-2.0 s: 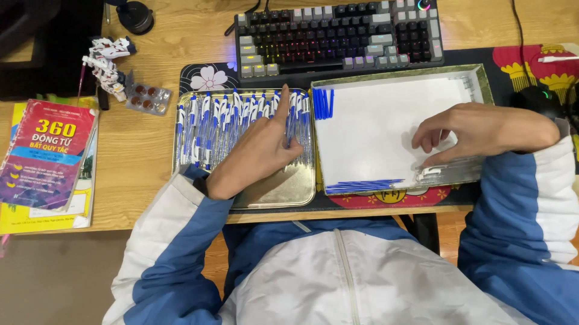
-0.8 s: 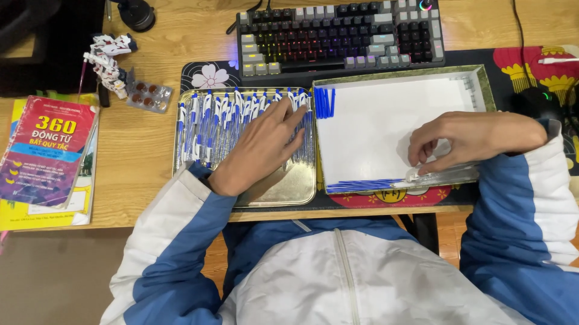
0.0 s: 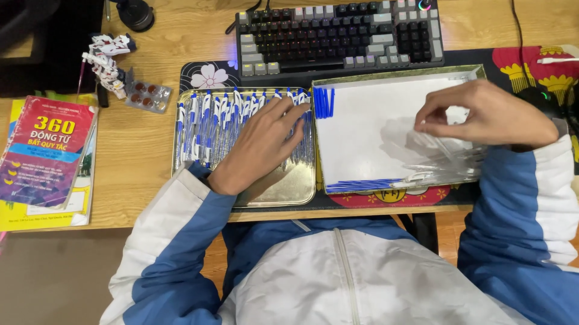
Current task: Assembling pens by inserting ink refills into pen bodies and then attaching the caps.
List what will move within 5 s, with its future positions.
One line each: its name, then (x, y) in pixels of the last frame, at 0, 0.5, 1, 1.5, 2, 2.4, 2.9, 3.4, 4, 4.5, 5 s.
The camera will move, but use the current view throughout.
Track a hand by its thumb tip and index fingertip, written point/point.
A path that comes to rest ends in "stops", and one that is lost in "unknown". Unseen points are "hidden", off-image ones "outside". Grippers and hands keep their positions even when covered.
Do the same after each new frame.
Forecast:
clear pen barrel with white clip: (438, 144) (404, 105) (362, 132) (354, 125) (356, 126) (356, 125) (354, 126) (354, 128) (344, 155) stops
small metal spring: hidden hidden hidden hidden hidden (443, 120) (398, 123) (396, 126) hidden hidden hidden
left hand: (300, 123)/(307, 105) (310, 129)/(322, 112) (321, 137)/(326, 127) (319, 133)/(318, 126) (320, 133)/(319, 126) (318, 132)/(319, 124) (320, 135)/(320, 127) (321, 135)/(321, 127) (319, 137)/(321, 128) (320, 143)/(321, 136) (320, 142)/(325, 136)
right hand: (422, 132)/(418, 129) (435, 94)/(439, 87) (394, 140)/(398, 127) (448, 133)/(448, 115) (455, 129)/(460, 129) (447, 124)/(449, 119) (402, 126)/(410, 119) (400, 130)/(404, 121) (382, 184)/(357, 137) (371, 178)/(355, 159) (362, 183)/(375, 178)

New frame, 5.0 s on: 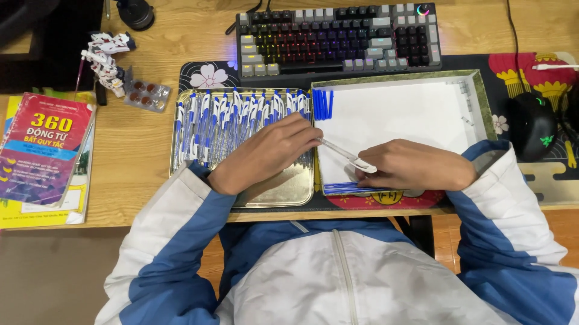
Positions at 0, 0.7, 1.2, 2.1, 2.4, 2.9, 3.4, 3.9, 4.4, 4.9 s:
clear pen barrel with white clip: (346, 154) (343, 131) (343, 134) (345, 131) (345, 130) (347, 133) (329, 127) (326, 130) (330, 131) (332, 130)
blue ink refill: hidden (412, 155) (447, 118) (433, 119) (433, 118) (402, 132) hidden hidden hidden hidden
blue pen push cap: hidden hidden hidden hidden hidden hidden hidden (331, 101) (352, 125) (363, 131)
left hand: (319, 144)/(323, 138) (316, 136)/(316, 128) (315, 137)/(317, 129) (315, 138)/(315, 129) (315, 138)/(315, 130) (317, 138)/(315, 132) (312, 134)/(314, 126) (308, 136)/(310, 128) stops
right hand: (360, 185)/(373, 180) (398, 166)/(399, 159) (430, 127)/(428, 118) (410, 126)/(413, 118) (412, 121)/(411, 116) (387, 135)/(386, 128) (362, 155)/(340, 125) (353, 138)/(332, 116) (366, 133)/(353, 119) (361, 137)/(363, 128)

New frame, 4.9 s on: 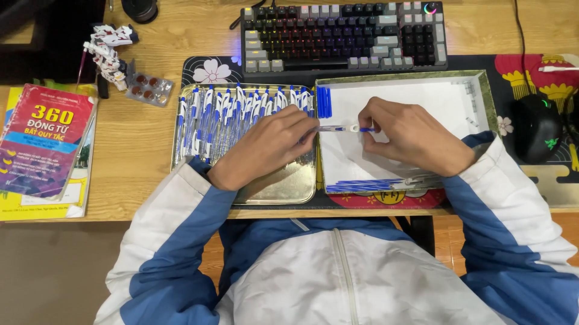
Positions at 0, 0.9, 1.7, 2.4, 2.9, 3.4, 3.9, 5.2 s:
clear pen barrel with white clip: (337, 128) (336, 125) (347, 114) (345, 108) (343, 93) (347, 102) (349, 115) (325, 108)
blue pen push cap: (367, 130) (383, 120) (402, 101) (405, 95) (405, 88) (398, 100) (391, 122) (349, 89)
left hand: (313, 135)/(317, 129) (314, 133)/(316, 125) (316, 127)/(312, 120) (313, 119)/(308, 113) (304, 103)/(304, 93) (309, 109)/(312, 94) (314, 117)/(316, 102) (307, 126)/(323, 84)
right hand: (365, 136)/(367, 127) (390, 126)/(405, 114) (401, 99)/(410, 96) (407, 93)/(418, 94) (411, 88)/(424, 93) (391, 104)/(399, 103) (401, 123)/(369, 116) (382, 107)/(386, 67)

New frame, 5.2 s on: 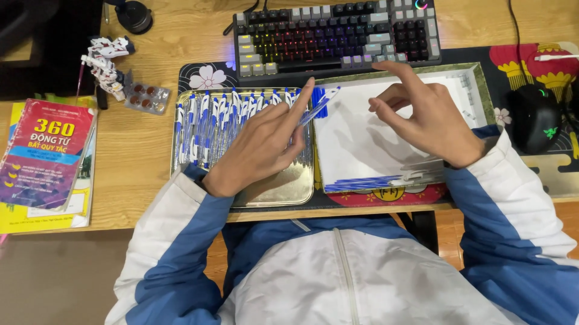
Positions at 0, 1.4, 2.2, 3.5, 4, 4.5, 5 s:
clear pen barrel with white clip: hidden (448, 158) (439, 141) (348, 134) (344, 135) (345, 135) (347, 123)
left hand: (299, 128)/(312, 85) (261, 139)/(266, 119) (296, 140)/(295, 132) (306, 135)/(317, 129) (308, 135)/(315, 130) (307, 134)/(316, 131) (315, 137)/(310, 134)
right hand: (372, 105)/(374, 65) (449, 167)/(444, 160) (452, 151)/(432, 142) (440, 96)/(444, 78) (449, 91)/(445, 79) (447, 85)/(444, 82) (407, 92)/(410, 85)

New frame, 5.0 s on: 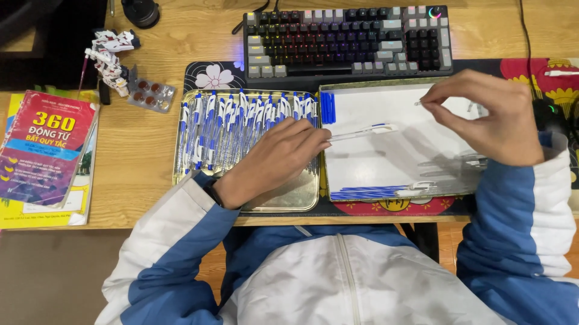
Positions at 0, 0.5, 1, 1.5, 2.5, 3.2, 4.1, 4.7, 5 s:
small metal spring: (419, 103) (402, 127) (404, 132) hidden hidden hidden hidden hidden hidden
blue ink refill: hidden hidden hidden hidden hidden hidden (368, 169) (397, 116) (464, 108)
left hand: (327, 146)/(321, 143) (326, 145)/(322, 141) (326, 145)/(322, 141) (325, 145)/(324, 141) (326, 145)/(325, 136) (327, 144)/(332, 137) (324, 141)/(325, 133) (323, 137)/(326, 128) (322, 139)/(325, 128)
right hand: (424, 105)/(427, 99) (408, 126)/(414, 121) (403, 134)/(409, 129) (397, 140)/(400, 133) (368, 179)/(357, 161) (367, 197)/(371, 192) (383, 174)/(377, 172) (407, 125)/(400, 117) (438, 110)/(451, 106)

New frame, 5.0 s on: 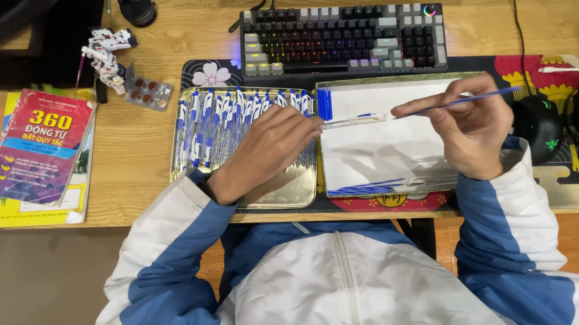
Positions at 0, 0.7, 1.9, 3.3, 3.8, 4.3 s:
blue pen push cap: hidden hidden hidden (342, 105) (373, 129) (371, 134)
right hand: (432, 105)/(445, 100) (432, 107)/(452, 103) (347, 173)/(329, 124) (342, 152)/(340, 133) (368, 134)/(378, 135) (370, 145)/(381, 132)

